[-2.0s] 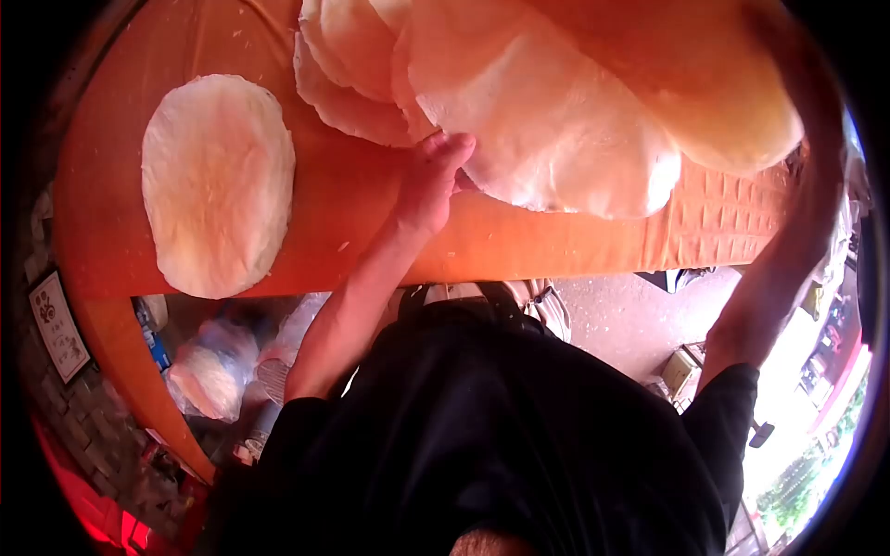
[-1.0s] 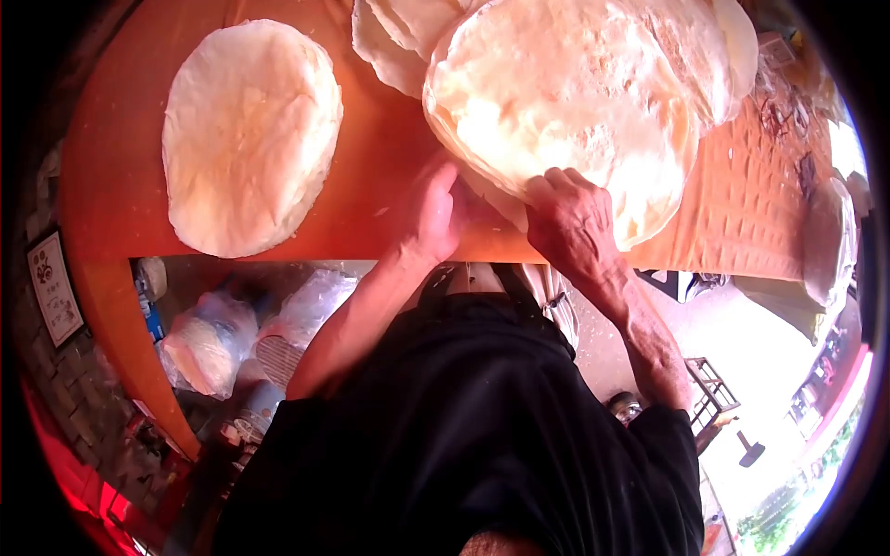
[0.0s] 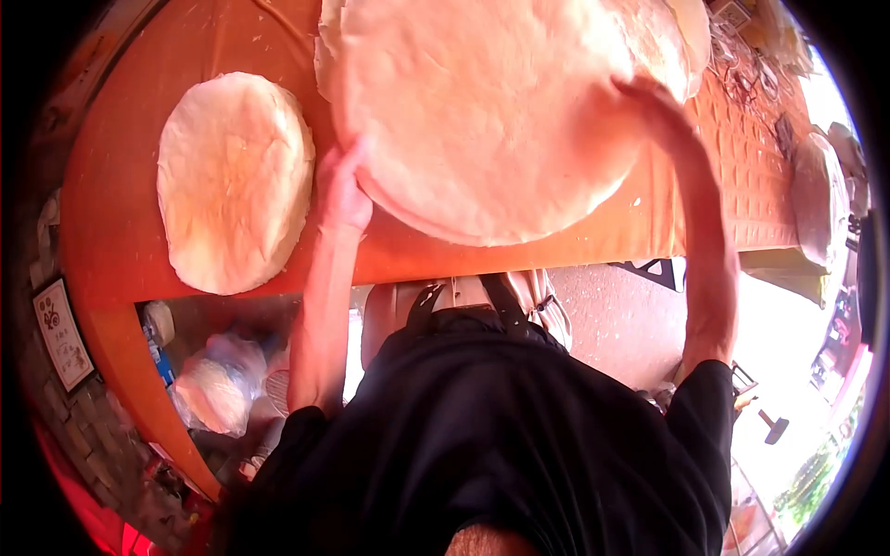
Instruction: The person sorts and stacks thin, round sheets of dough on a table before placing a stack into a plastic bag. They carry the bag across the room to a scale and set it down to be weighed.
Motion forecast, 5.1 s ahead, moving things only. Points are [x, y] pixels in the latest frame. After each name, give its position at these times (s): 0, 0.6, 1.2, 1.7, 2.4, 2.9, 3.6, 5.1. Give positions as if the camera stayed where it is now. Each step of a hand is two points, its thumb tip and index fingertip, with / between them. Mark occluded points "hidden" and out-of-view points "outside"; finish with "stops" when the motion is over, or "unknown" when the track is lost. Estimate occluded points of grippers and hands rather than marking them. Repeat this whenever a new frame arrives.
stack of thin round dough sheets: [484, 104] [492, 118] [476, 134] [473, 128] [479, 126] [479, 139] [472, 135] [489, 141]
left hand: [357, 137]/[368, 124] [368, 131]/[376, 123] [363, 169]/[350, 132] [353, 170]/[349, 151] [353, 178]/[364, 164] [338, 188]/[363, 164] [385, 208]/[390, 175] [399, 198]/[392, 168]
right hand: [619, 79]/[615, 81] [610, 121]/[612, 109] [602, 67]/[585, 70] [599, 117]/[593, 108] [608, 98]/[596, 89] [572, 178]/[613, 129] [479, 220]/[464, 195] [612, 160]/[626, 142]

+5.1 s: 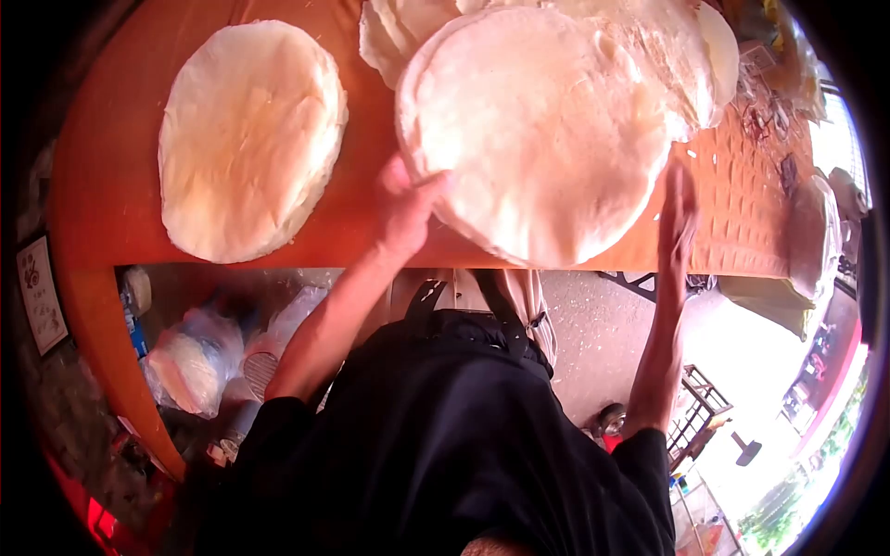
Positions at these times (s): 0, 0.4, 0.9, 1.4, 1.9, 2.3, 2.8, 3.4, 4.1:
stack of thin round dough sheets: [533, 136] [505, 147] [507, 162] [486, 190] [511, 172] [223, 133] [239, 163] [247, 141] [247, 141]
stack of thin round dough sheets: hidden hidden hidden hidden hidden hidden hidden [619, 37] [701, 13]
left hand: [448, 176]/[440, 144] [417, 164]/[410, 146] [417, 168]/[409, 143] [408, 172]/[398, 139] [332, 148]/[337, 118] [149, 213]/[149, 196] [166, 233]/[177, 226] [236, 281]/[242, 283] [485, 116]/[473, 108]
right hand: [653, 173]/[664, 159] [619, 147]/[643, 129] [635, 232]/[610, 232] [627, 265]/[582, 240] [695, 210]/[702, 195] [315, 51]/[315, 45] [307, 70]/[339, 47] [597, 111]/[620, 90] [724, 63]/[717, 49]

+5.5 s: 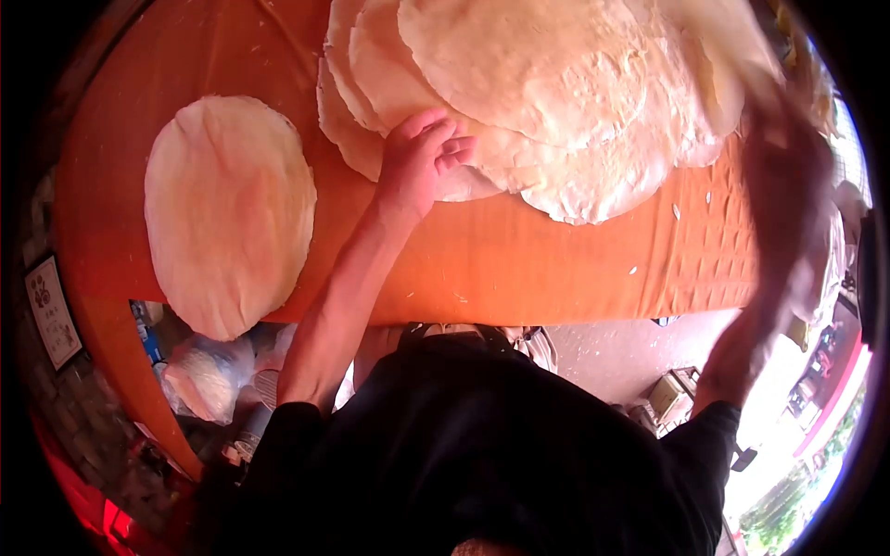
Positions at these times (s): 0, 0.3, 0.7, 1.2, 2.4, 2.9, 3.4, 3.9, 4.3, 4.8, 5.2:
stack of thin round dough sheets: [528, 63] [544, 38] [529, 43] [482, 54] [479, 71] [551, 93] [548, 98] [568, 106] [572, 118] [566, 129] [562, 121]
left hand: [448, 122]/[453, 118] [451, 101]/[453, 103] [459, 88]/[470, 100] [449, 117]/[460, 114] [402, 139]/[412, 137] [443, 151]/[456, 151] [483, 152]/[502, 161] [475, 131]/[508, 127] [515, 147]/[517, 130] [505, 164]/[512, 158] [479, 178]/[510, 177]
right hand: [732, 93]/[724, 73] [588, 94]/[575, 90] [511, 97]/[503, 83] [634, 1]/outside [443, 151]/[446, 111] [605, 44]/[604, 26] [596, 73]/[600, 68] [621, 193]/[603, 161] [545, 192]/[582, 147] [806, 141]/[802, 135] [545, 203]/[544, 194]

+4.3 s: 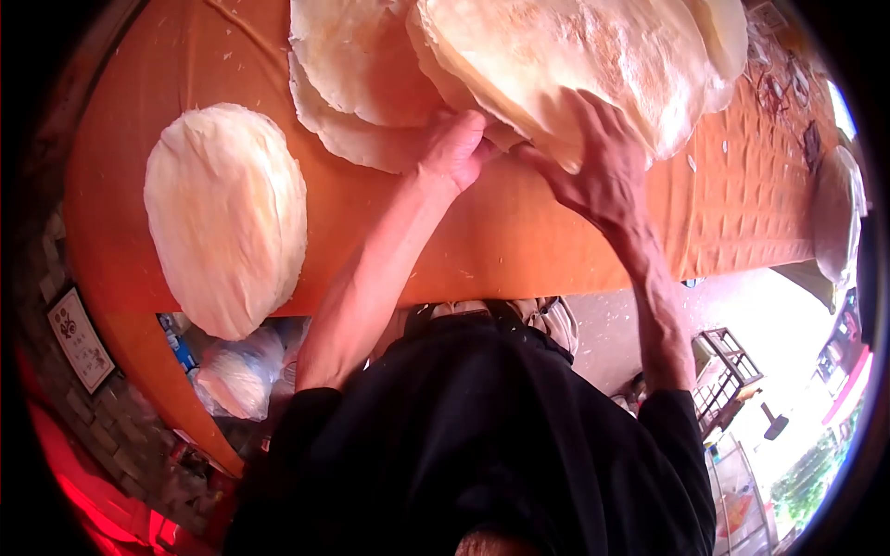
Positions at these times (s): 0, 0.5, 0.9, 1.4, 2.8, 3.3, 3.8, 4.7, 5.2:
stack of thin round dough sheets: [556, 67] [541, 76] [544, 71] [557, 76] [478, 153] [457, 175] [479, 151] [510, 138] [508, 136]
single thin dough sheet: hidden hidden hidden hidden [659, 16] [659, 16] [659, 16] [659, 16] outside
left hand: [498, 107]/[500, 89] [487, 126]/[497, 119] [460, 145]/[498, 140] [476, 164]/[470, 146] [394, 225]/[399, 192] [387, 243]/[408, 208] [430, 224]/[425, 195] [426, 214]/[413, 184] [414, 217]/[405, 192]

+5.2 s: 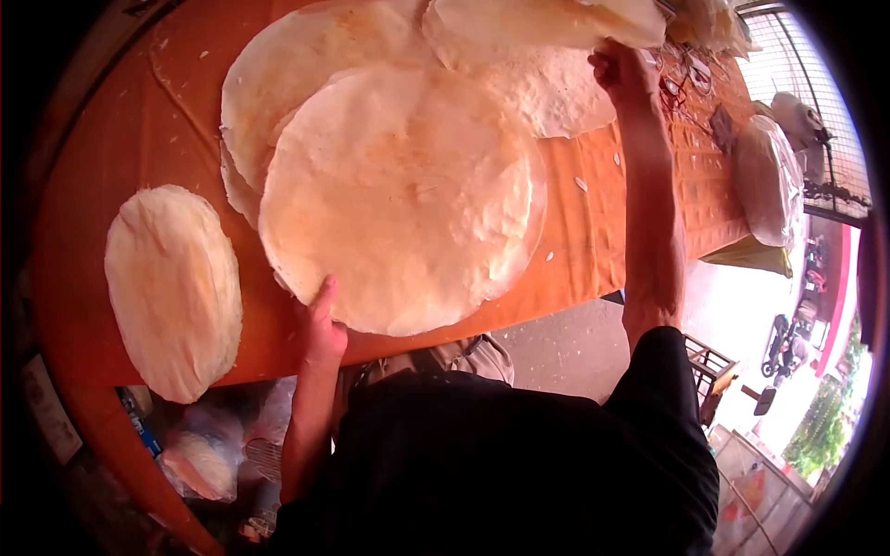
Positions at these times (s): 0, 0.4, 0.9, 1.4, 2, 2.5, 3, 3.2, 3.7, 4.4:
stack of thin round dough sheets: [400, 199] [383, 213] [382, 216] [376, 218] [347, 255] [352, 247] [364, 228] [361, 224] [371, 214] [377, 197]
single thin dough sheet: [535, 35] [527, 62] [527, 10] [366, 205] [351, 245] [354, 234] [403, 203] [544, 121] [609, 123] [609, 123]
left hand: [326, 281]/[320, 261] [308, 295]/[302, 276] [309, 295]/[303, 274] [309, 298]/[303, 274] [246, 316]/[278, 276] [275, 297]/[297, 268] [280, 293]/[301, 268] [282, 293]/[301, 267] [248, 300]/[289, 260] [257, 249]/[269, 227]
right hand: [601, 43]/[599, 48] [596, 116]/[598, 128] [612, 2]/[614, 10] [530, 217]/[525, 205] [359, 362]/[345, 308] [364, 329]/[354, 308] [515, 132]/[522, 121] [651, 135]/[656, 134] [366, 325]/[363, 301] [494, 135]/[493, 143]

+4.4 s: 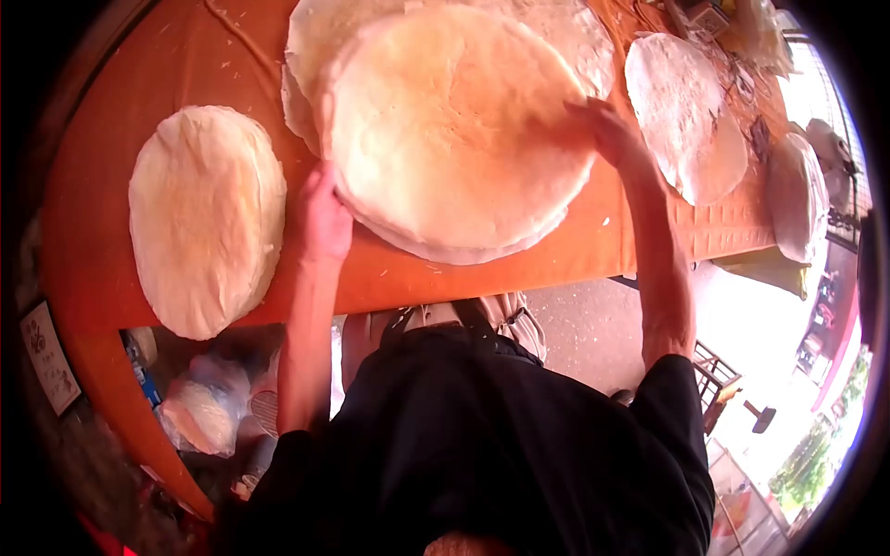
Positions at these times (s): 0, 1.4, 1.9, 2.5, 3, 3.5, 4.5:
stack of thin round dough sheets: [456, 132] [441, 153] [448, 147] [442, 162] [444, 165] [221, 208] [206, 216]
bunch of thin dough sheets: [403, 11] [403, 11] [403, 11] [403, 11] [403, 11] [403, 40] [404, 65]
left hand: [319, 168]/[331, 150] [342, 211]/[333, 181] [335, 192]/[336, 176] [345, 220]/[332, 202] [349, 233]/[325, 203] [110, 291]/[105, 262] [192, 341]/[198, 329]
right hand: [573, 95]/[569, 103] [568, 85]/[551, 94] [558, 97]/[549, 98] [563, 122]/[551, 122] [562, 104]/[557, 90] outside/[285, 2] [483, 58]/[500, 56]

